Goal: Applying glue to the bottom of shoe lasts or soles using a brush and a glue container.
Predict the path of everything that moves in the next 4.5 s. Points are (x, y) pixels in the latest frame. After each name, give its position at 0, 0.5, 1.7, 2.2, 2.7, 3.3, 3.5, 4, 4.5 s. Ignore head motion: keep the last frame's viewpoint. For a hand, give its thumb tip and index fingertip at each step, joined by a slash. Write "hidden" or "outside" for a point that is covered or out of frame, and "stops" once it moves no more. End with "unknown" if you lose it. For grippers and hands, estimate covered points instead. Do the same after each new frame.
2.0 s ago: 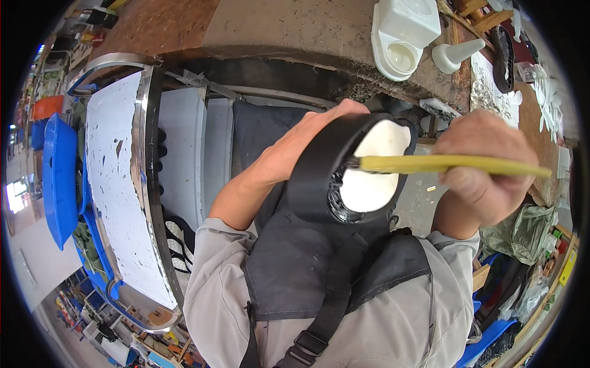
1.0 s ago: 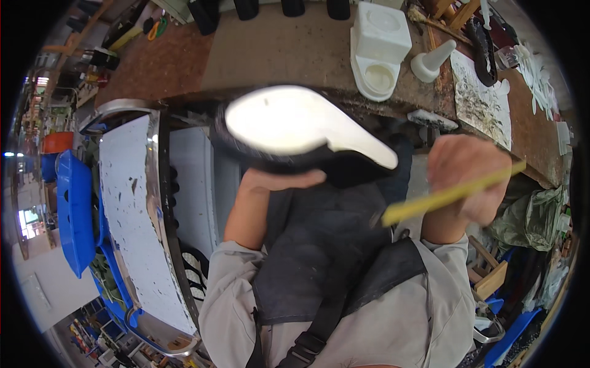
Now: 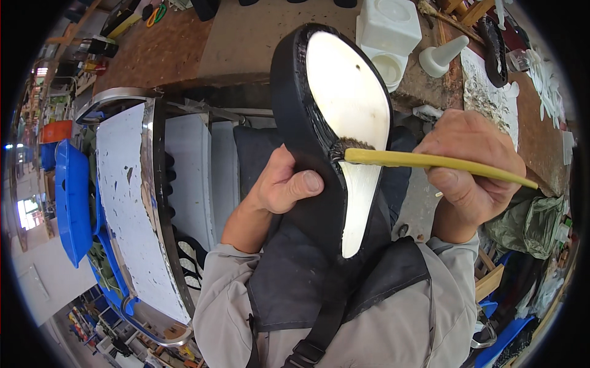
yellow glue brush: (435, 162) (438, 147) (459, 195) (460, 222) (359, 128) (418, 76) (456, 31) (478, 31) (384, 67)
black and white wedge sole: (334, 138) (315, 127) (314, 124) (307, 125) (312, 78) hidden hidden hidden hidden
left hand: (316, 182)/(338, 153) (304, 169)/(323, 154) (293, 166)/(309, 100) (289, 172)/(308, 103) (288, 82)/(316, 71) unknown
right hand: (426, 186)/(426, 145) (451, 159)/(439, 131) (448, 208)/(449, 190) (454, 222)/(451, 205) (339, 110)/(342, 121) (400, 55)/(386, 53) (436, 9)/(417, 10) (461, 3)/(444, 4) (391, 55)/(378, 54)

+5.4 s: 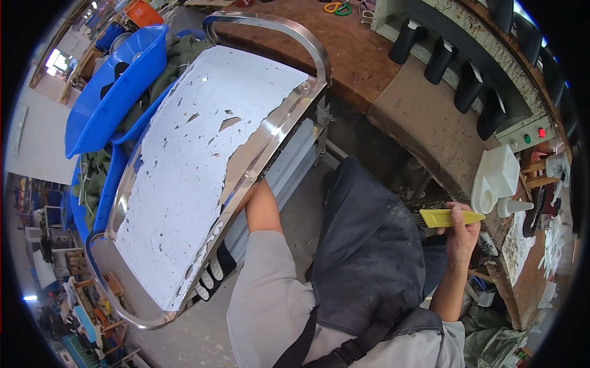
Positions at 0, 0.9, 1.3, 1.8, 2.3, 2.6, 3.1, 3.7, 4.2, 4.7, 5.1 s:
yellow glue brush: (450, 218) (477, 233) (502, 228) (521, 205) (493, 215) (491, 214) (505, 225) (528, 235) (519, 266) (509, 282) (502, 292)
black and white wedge sole: hidden (361, 171) (432, 107) (460, 112) (439, 201) (431, 211) (456, 218) (452, 241) (466, 240) (472, 241) (471, 247)
black and white wedge sole: hidden (329, 149) (407, 79) (388, 83) stops
left hand: (287, 146)/(268, 138) (343, 207)/(323, 181) (410, 108)/(403, 79) (448, 124)/(443, 89) (446, 202)/(444, 182) (433, 207)/(440, 194) (450, 216)/(457, 195) (441, 241)/(464, 219) (455, 243)/(468, 233) (466, 231)/(479, 224) (466, 234)/(479, 218)
right hand: (457, 209)/(449, 205) (485, 227)/(478, 222) (503, 228)/(503, 220) (518, 203)/(518, 200) (492, 212)/(491, 210) (489, 212)/(489, 208) (506, 221)/(502, 219) (528, 234)/(527, 227) (516, 270)/(518, 260) (504, 283)/(512, 275) (495, 296)/(506, 285)

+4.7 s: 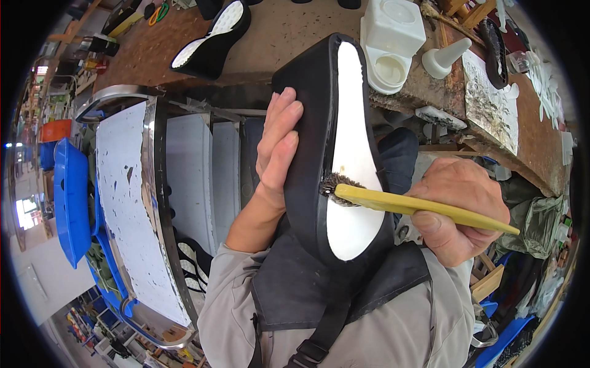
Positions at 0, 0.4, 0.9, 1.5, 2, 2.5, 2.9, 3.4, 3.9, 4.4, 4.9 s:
yellow glue brush: (419, 207) (416, 227) (418, 258) (433, 261) (421, 289) (479, 145) (412, 82) (425, 85) (416, 140) (422, 237) (497, 243)
black and white wedge sole: (332, 152) (340, 160) (345, 179) (352, 210) (339, 181) (314, 115) (300, 109) (316, 106) (310, 105) (291, 102) (299, 113)
left hand: (331, 138)/(296, 133) (331, 143)/(306, 119) (339, 157)/(330, 116) (362, 195)/(372, 154) (347, 180)/(356, 129) (325, 155)/(317, 97) (284, 112)/(312, 96) (319, 131)/(322, 108) (323, 155)/(316, 107) (298, 143)/(276, 79) (256, 124)/(275, 77)
right hand: (409, 211)/(417, 191) (404, 235)/(416, 214) (406, 263)/(416, 244) (434, 268)/(431, 255) (422, 304)/(420, 292) (495, 142)/(482, 132) (406, 81)/(405, 76) (423, 78)/(418, 77) (404, 202)/(416, 167) (425, 235)/(429, 217) (503, 244)/(494, 241)

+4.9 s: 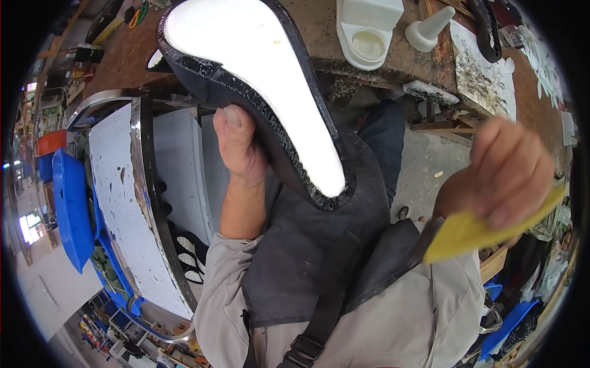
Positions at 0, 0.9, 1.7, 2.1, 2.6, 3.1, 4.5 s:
yellow glue brush: (489, 225) outside (332, 107) (372, 81) outside (404, 4) (388, 57)
black and white wedge sole: (263, 97) (273, 118) (270, 51) hidden hidden hidden hidden
black and white wedge sole: (159, 61) (159, 61) (159, 61) (159, 61) (159, 61) (159, 61) (302, 98)
left hand: (216, 113)/(238, 64) (282, 162)/(281, 90) (299, 79)/(279, 64) unknown
right hand: (497, 228)/(485, 224) (362, 1)/outside (309, 97)/(314, 106) (353, 70)/(346, 66) outside outside (380, 54)/(379, 55)

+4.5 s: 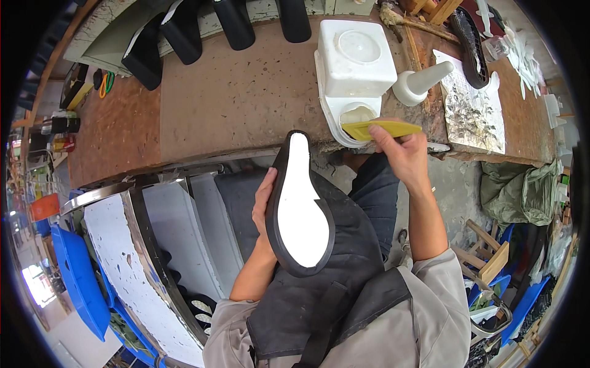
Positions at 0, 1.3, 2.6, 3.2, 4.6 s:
yellow glue brush: (381, 130) (395, 323) (383, 129) (406, 182) (377, 364)
black and white wedge sole: (299, 202) (311, 284) (274, 210) (281, 194) (328, 277)
left hand: (295, 197)/(275, 175) (306, 276)/(273, 293) (269, 195)/(225, 182) (271, 186)/(233, 160) (330, 267)/(321, 229)
right hand: (373, 129)/(371, 127) (382, 326)/(391, 320) (377, 129)/(376, 123) (411, 176)/(403, 162) outside/(376, 358)

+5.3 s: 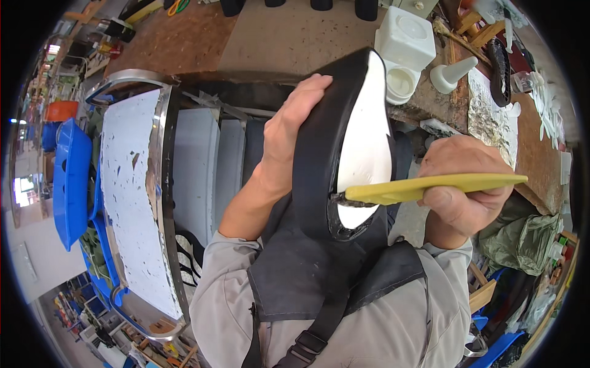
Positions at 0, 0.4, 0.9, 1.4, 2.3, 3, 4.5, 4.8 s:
yellow glue brush: (431, 187) (441, 150) (433, 169) (428, 227) (454, 207) (415, 95) (435, 226) (475, 212)
black and white wedge sole: (346, 147) (338, 140) (334, 142) (341, 169) (329, 142) (311, 104) (315, 97) (333, 99)
left hand: (336, 128)/(323, 92) (324, 129)/(302, 105) (326, 127)/(300, 95) (354, 161)/(343, 103) (341, 154)/(323, 80) (299, 103)/(326, 95) (325, 135)/(310, 77) (326, 117)/(319, 68)
right hand: (419, 196)/(424, 173) (445, 155)/(436, 131) (435, 192)/(434, 160) (424, 258)/(419, 213) (451, 221)/(446, 195) (410, 93)/(410, 90) (431, 227)/(446, 207) (472, 223)/(470, 205)

